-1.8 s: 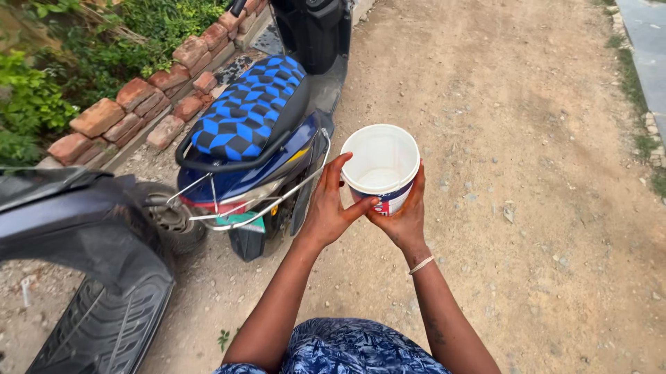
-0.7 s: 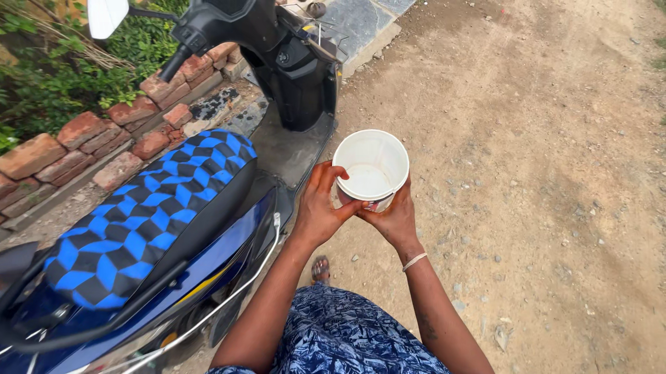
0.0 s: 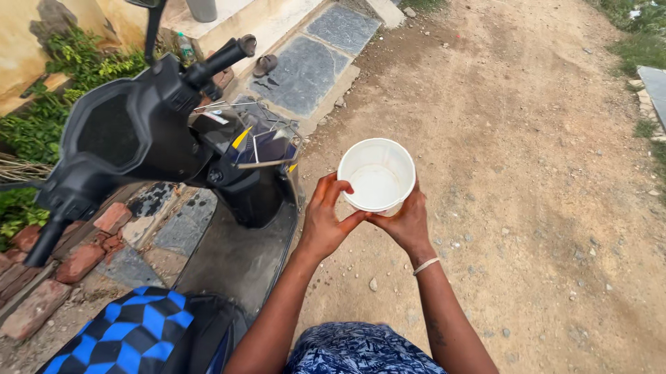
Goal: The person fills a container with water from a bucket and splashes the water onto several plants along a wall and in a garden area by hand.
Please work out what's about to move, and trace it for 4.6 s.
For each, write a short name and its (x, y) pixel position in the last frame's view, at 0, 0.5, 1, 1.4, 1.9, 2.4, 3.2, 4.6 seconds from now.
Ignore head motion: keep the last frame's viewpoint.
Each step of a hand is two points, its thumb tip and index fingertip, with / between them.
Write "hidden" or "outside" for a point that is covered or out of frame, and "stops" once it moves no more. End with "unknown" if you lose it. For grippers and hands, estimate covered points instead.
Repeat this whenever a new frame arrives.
white plastic tub with red and blue label: (377, 177) (384, 76) (373, 34) outside outside outside outside (209, 8)
left hand: (368, 215)/(351, 189) (383, 101)/(370, 83) (376, 51)/(363, 39) outside outside outside outside (216, 1)/(217, 4)
right hand: (361, 214)/(403, 165) (378, 113)/(405, 66) (372, 70)/(388, 28) (349, 12)/outside outside outside outside (210, 13)/(211, 16)

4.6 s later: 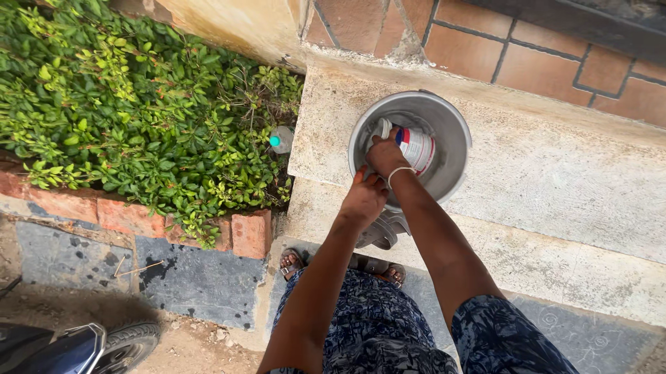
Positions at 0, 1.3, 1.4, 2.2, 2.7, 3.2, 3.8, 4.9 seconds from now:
white plastic tub with red and blue label: (404, 149) (416, 174) (394, 194) outside outside outside outside outside
left hand: (380, 197)/(380, 195) (350, 191)/(354, 168) (315, 206)/(343, 178) outside outside outside outside outside
right hand: (379, 162)/(379, 162) (399, 207)/(409, 202) (379, 261)/(394, 256) outside outside outside outside outside

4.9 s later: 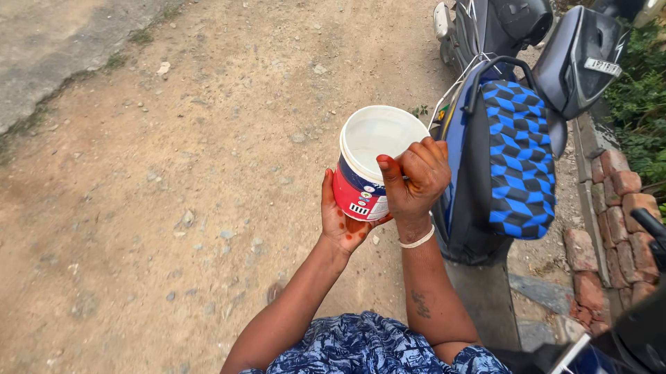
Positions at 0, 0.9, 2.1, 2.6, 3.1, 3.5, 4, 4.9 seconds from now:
white plastic tub with red and blue label: (379, 163) outside outside outside outside outside outside outside
left hand: (325, 171)/(369, 164) outside outside outside outside outside outside outside
right hand: (373, 154)/(399, 175) outside outside outside outside outside outside outside

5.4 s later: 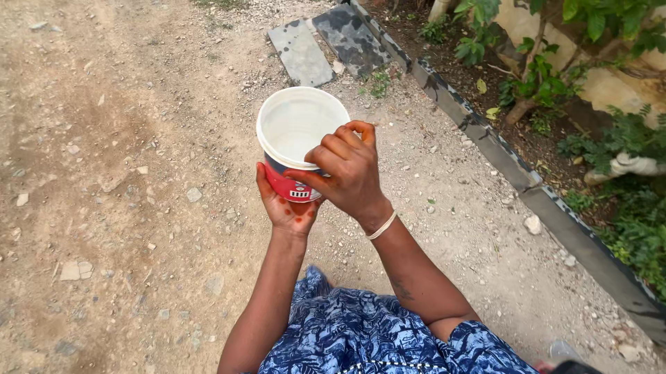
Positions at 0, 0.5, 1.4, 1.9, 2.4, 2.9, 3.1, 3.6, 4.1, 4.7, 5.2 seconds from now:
white plastic tub with red and blue label: (301, 143) (242, 5) outside outside outside outside outside outside outside outside outside
left hand: (256, 167)/(292, 146) (208, 36)/(240, 25) outside outside outside outside outside outside outside outside outside
right hand: (285, 178)/(313, 166) (230, 22)/(240, 7) outside outside outside outside outside outside outside outside outside

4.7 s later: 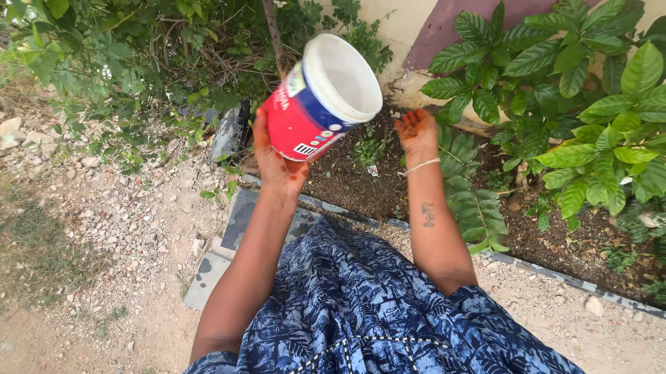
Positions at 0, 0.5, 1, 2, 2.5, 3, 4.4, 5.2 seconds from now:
white plastic tub with red and blue label: (321, 99) (385, 79) (327, 103) (463, 330) (573, 298) (588, 290) (603, 255) outside
left hand: (257, 112)/(291, 96) (312, 82)/(349, 69) (272, 127)/(317, 103) (414, 357)/(443, 317) (540, 307)/(535, 276) (555, 323)/(553, 278) (569, 284)/(562, 251) (645, 297)/(647, 264)
right hand: (418, 110)/(411, 108) (520, 37)/(508, 37) (552, 162)/(540, 154) (610, 318)/(598, 312) (581, 222)/(563, 213) (613, 202)/(595, 187) (638, 174)/(611, 161) outside

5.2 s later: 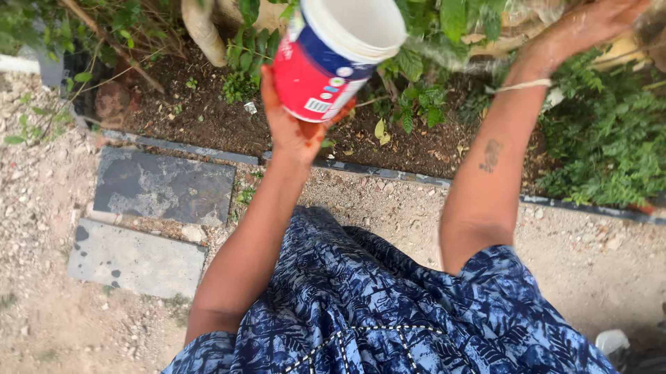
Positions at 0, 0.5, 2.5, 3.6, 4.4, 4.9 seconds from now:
white plastic tub with red and blue label: (334, 52) (195, 114) outside (474, 329) outside outside
left hand: (260, 67)/(307, 51) (142, 165)/(186, 123) outside (449, 353)/(455, 319) outside outside
right hand: outside (410, 35)/(405, 23) outside (586, 296)/(605, 265) outside outside

